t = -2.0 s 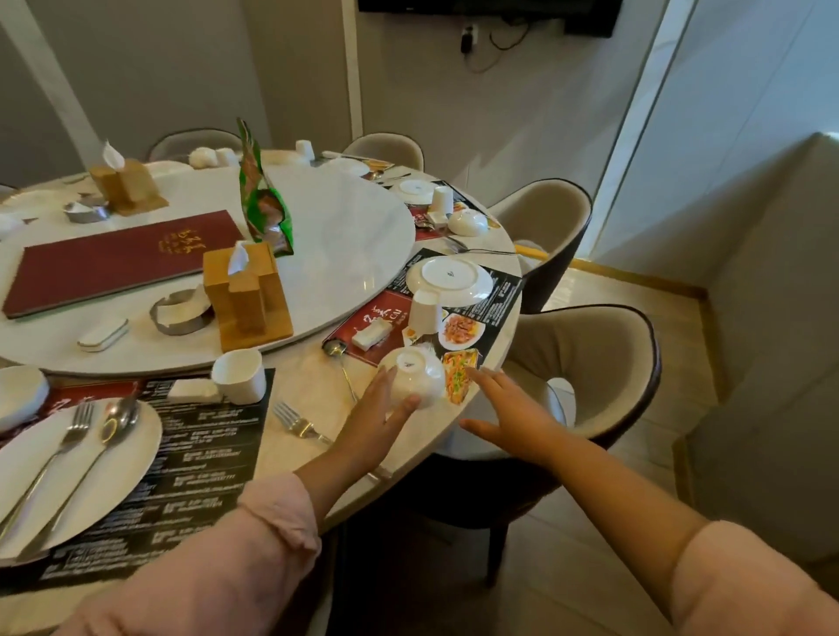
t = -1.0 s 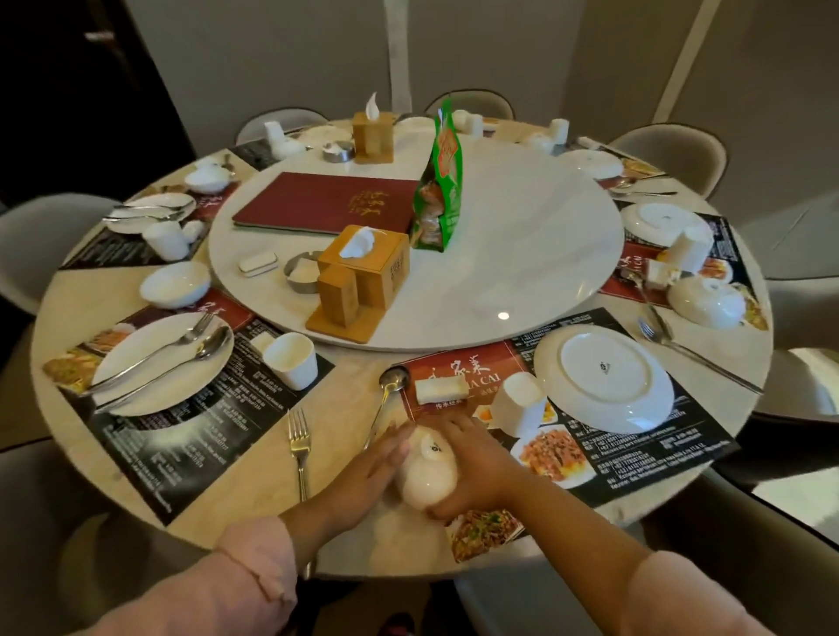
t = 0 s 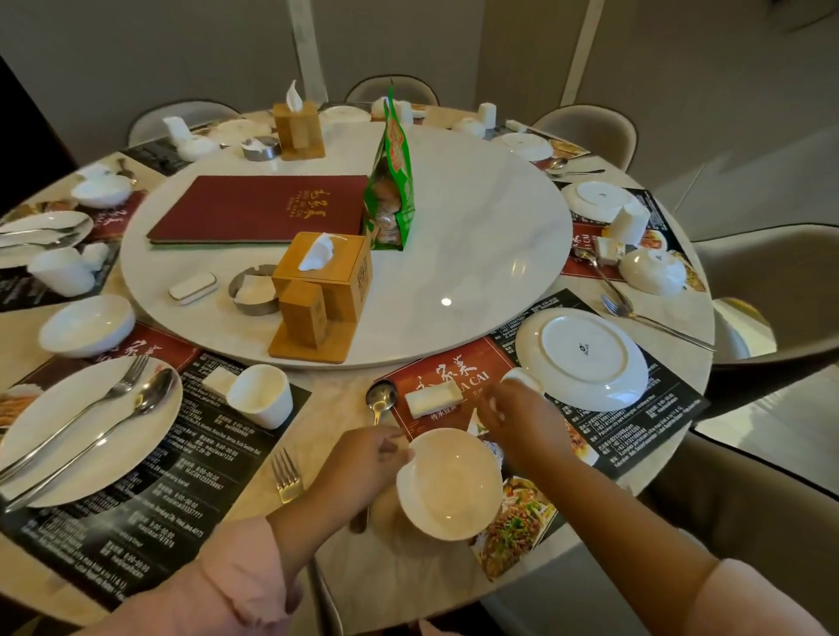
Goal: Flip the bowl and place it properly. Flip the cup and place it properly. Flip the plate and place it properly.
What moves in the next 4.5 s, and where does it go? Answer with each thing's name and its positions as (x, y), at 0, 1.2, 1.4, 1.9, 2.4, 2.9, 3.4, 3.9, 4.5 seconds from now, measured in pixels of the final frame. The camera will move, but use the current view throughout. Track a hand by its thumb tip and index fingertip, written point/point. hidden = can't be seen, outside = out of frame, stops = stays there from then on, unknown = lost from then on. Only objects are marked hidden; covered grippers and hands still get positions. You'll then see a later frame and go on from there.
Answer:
white cup: (520, 384) (529, 416) (522, 417) stops
white plate: (582, 357) (582, 357) (582, 357) (582, 357) (577, 356) (581, 350) (595, 304) (602, 355) (585, 374)
left hand: (413, 445)/(409, 419) (441, 405)/(436, 376) (437, 410)/(439, 382) (482, 356)/(473, 342) (540, 314)/(514, 342) (546, 325)/(537, 334) (559, 270)/(553, 297) (555, 286)/(546, 326) (551, 307)/(525, 336)
right hand: (474, 393)/(479, 398) (504, 432)/(537, 389) (492, 432)/(530, 390) (572, 356)/(586, 337) (581, 354)/(600, 328) (594, 349)/(606, 322) (646, 314)/(630, 294) (681, 320)/(659, 321) (642, 346)/(642, 343)

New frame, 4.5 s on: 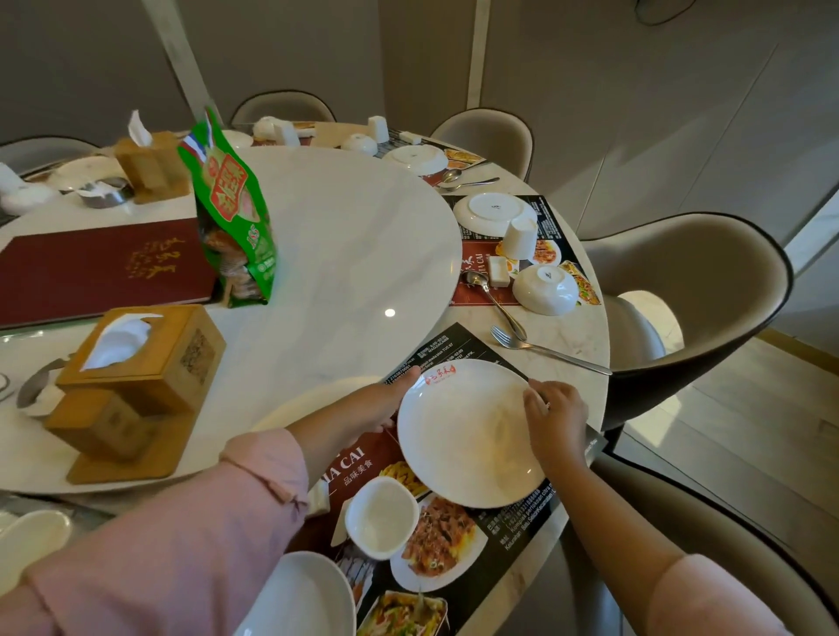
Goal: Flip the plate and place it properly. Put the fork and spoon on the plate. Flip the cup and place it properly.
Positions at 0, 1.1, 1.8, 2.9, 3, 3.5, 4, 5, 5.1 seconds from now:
white chopstick rest: (319, 498) (319, 498) (319, 498) (319, 498) (319, 498) (319, 498) (319, 498) (299, 507) (303, 504)
metal fork: outside outside outside outside (567, 622) (528, 464) (537, 470) (499, 485) (499, 485)
metal spoon: outside outside (189, 624) (559, 497) (593, 458) (555, 387) (499, 400) (518, 448) (518, 448)
left hand: (420, 364)/(406, 392) outside outside (444, 538)/(448, 540) (504, 496)/(501, 493) (477, 447)/(468, 446) (478, 429)/(452, 435) (304, 525)/(287, 480) (310, 527)/(298, 479)
right hand: (529, 390)/(532, 383) (454, 435)/(443, 423) (186, 567)/(218, 533) (531, 466)/(519, 469) (561, 436)/(560, 445) (548, 399)/(537, 403) (496, 409)/(495, 421) (412, 584)/(344, 486) (398, 576)/(340, 493)

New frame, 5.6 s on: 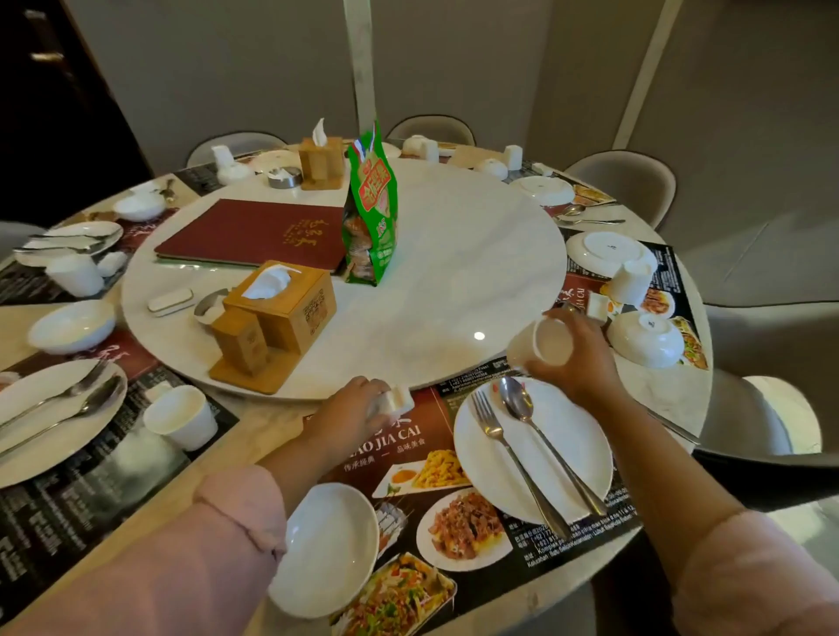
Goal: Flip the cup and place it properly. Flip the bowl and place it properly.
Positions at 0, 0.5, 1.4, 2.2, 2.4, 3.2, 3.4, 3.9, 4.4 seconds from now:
white bowl: (325, 549) (325, 549) (325, 549) (325, 549) (325, 549) (325, 549) (325, 549) (322, 545) (328, 468)
white cup: (541, 344) (538, 349) (543, 350) (543, 350) (543, 350) (553, 358) stops
white chopstick rest: (396, 401) (433, 372) (451, 373) (491, 367) (508, 375) (511, 380) (504, 383) stops
white plate: (534, 450) (534, 450) (533, 450) (505, 491) stops
left hand: (393, 412)/(391, 383) (437, 378)/(430, 353) (459, 380)/(450, 357) (497, 379)/(480, 360) (514, 383)/(497, 365) (519, 376)/(507, 358) (462, 394)/(446, 369) (252, 555)/(236, 513) (255, 568)/(243, 507)
right hand: (523, 366)/(544, 314) (535, 369)/(528, 324) (576, 398)/(574, 401) (556, 425)/(559, 419) (552, 356)/(584, 333) (542, 346)/(574, 321) (518, 380)/(527, 360) (359, 528)/(368, 509) (355, 476)/(363, 464)

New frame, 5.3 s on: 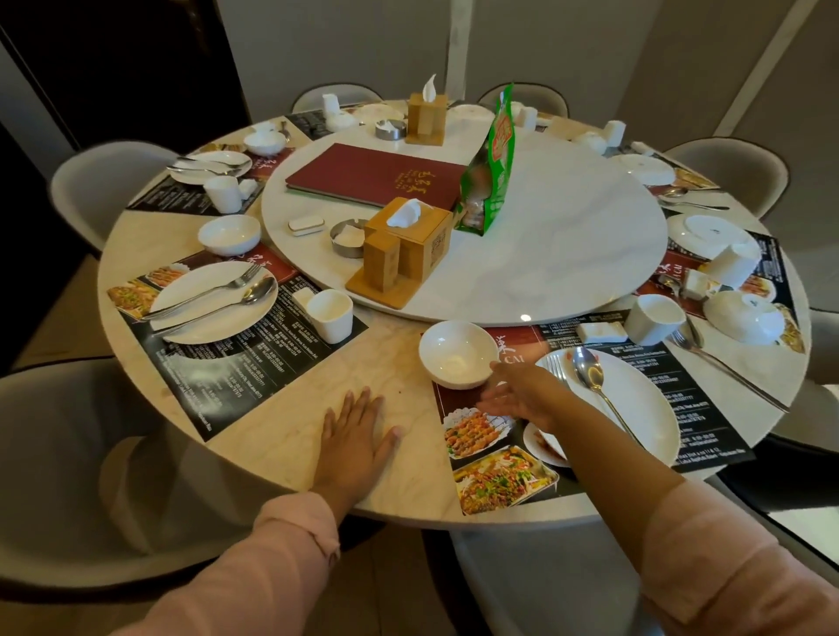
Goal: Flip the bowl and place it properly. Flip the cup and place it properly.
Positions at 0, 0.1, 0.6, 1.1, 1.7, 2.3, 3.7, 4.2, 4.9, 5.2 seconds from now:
white bowl: (743, 316) (743, 316) (743, 316) (743, 316) (743, 316) (740, 318) (727, 324) stops
white cup: (733, 265) (733, 265) (733, 265) (733, 265) (733, 265) (733, 265) (733, 265) (731, 266) (742, 244) (754, 260)
white chopstick rest: (699, 285) (699, 285) (699, 285) (699, 285) (699, 285) (699, 285) (699, 285) (701, 274) (705, 264) (699, 278)
left hand: (397, 423)/(379, 389) (405, 421)/(390, 389) (753, 504)/(733, 459) outside outside (787, 303)/(738, 296) (757, 283)/(726, 300) (711, 275)/(679, 259) (714, 264)/(695, 252) (704, 279)/(680, 267)
right hand: (486, 367)/(487, 375) (502, 374)/(495, 384) (785, 502)/(763, 470) outside outside (788, 344)/(741, 286) (742, 274)/(729, 299) (734, 267)/(719, 244) (748, 238)/(736, 227) (756, 268)/(747, 245)

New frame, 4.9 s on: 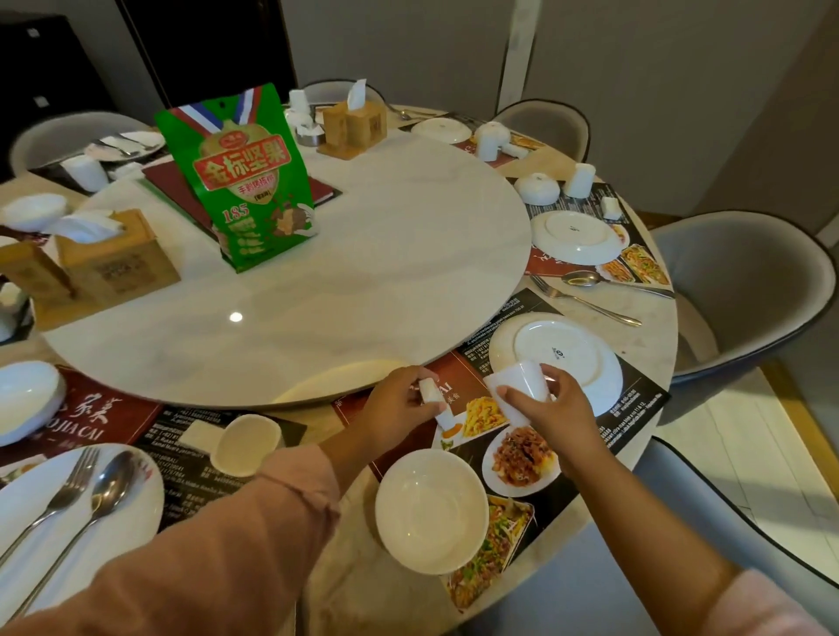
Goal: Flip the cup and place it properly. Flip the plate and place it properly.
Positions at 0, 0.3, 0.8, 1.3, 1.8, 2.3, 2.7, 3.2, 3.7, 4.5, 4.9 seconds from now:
white cup: (519, 391) (511, 423) (506, 443) (508, 437) (508, 437) (508, 437) (508, 437) (508, 437) (508, 437) (507, 437) (572, 293)
white chopstick rest: (435, 400) (424, 417) (438, 427) (437, 426) (437, 426) (437, 426) (437, 426) (437, 426) (437, 426) (444, 426) (469, 329)
white plate: (558, 359) (558, 359) (558, 359) (558, 359) (545, 362) (549, 359) (567, 334) (567, 364) (550, 374) stops
left hand: (444, 405)/(438, 377) (422, 423)/(414, 391) (439, 439)/(425, 413) (501, 330)/(484, 340) (509, 328)/(495, 335) (517, 338)/(504, 343) (533, 292)/(524, 310) (517, 295)/(516, 320) (510, 316)/(508, 340) (439, 442)/(437, 411) (471, 345)/(461, 327)
right hand: (499, 386)/(534, 360) (486, 439)/(515, 394) (482, 467)/(511, 411) (563, 351)/(576, 332) (552, 358)/(561, 329) (559, 355)/(564, 327) (603, 348)/(592, 321) (653, 333)/(634, 332) (607, 343)/(595, 353) (484, 461)/(497, 396) (552, 291)/(586, 268)

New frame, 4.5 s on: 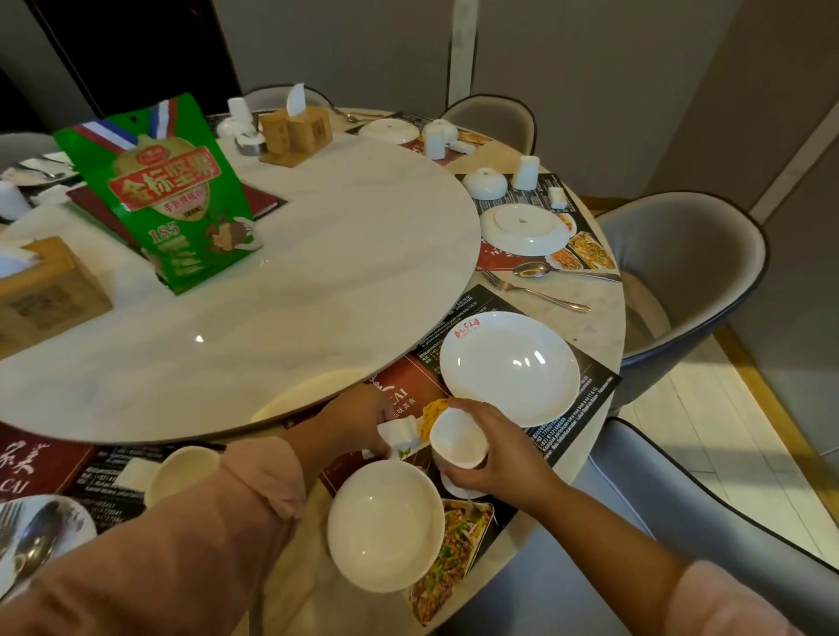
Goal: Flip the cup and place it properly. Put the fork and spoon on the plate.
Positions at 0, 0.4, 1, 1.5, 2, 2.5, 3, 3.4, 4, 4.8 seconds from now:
white cup: (459, 439) (515, 287) (492, 286) stops
white chopstick rest: (399, 434) (415, 334) (423, 298) (427, 306) (468, 315) (474, 324) (464, 327) (459, 333) stops
white plate: (510, 368) (510, 368) (510, 368) (504, 368) (498, 414) (497, 429) stops
metal fork: hidden hidden hidden hidden hidden hidden hidden outside (246, 618) (225, 609)
metal spoon: hidden (335, 435) (335, 435) (335, 435) (335, 435) (335, 435) (335, 435) (335, 435) (313, 471) (325, 434)
left hand: (395, 451)/(392, 419) (419, 349)/(407, 332) (430, 307)/(417, 295) (435, 314)/(422, 302) (472, 327)/(459, 316) (472, 335)/(456, 320) (465, 336)/(452, 318) (326, 459)/(318, 445) (264, 583)/(242, 591) (250, 568)/(241, 578)
right hand: (436, 468)/(446, 399) (493, 288)/(526, 261) (473, 295)/(499, 263) (530, 308)/(527, 309) (524, 352)/(520, 349) (526, 363)/(521, 357) (521, 357)/(518, 350) (440, 438)/(433, 429) (326, 435)/(340, 434) (326, 423)/(330, 437)

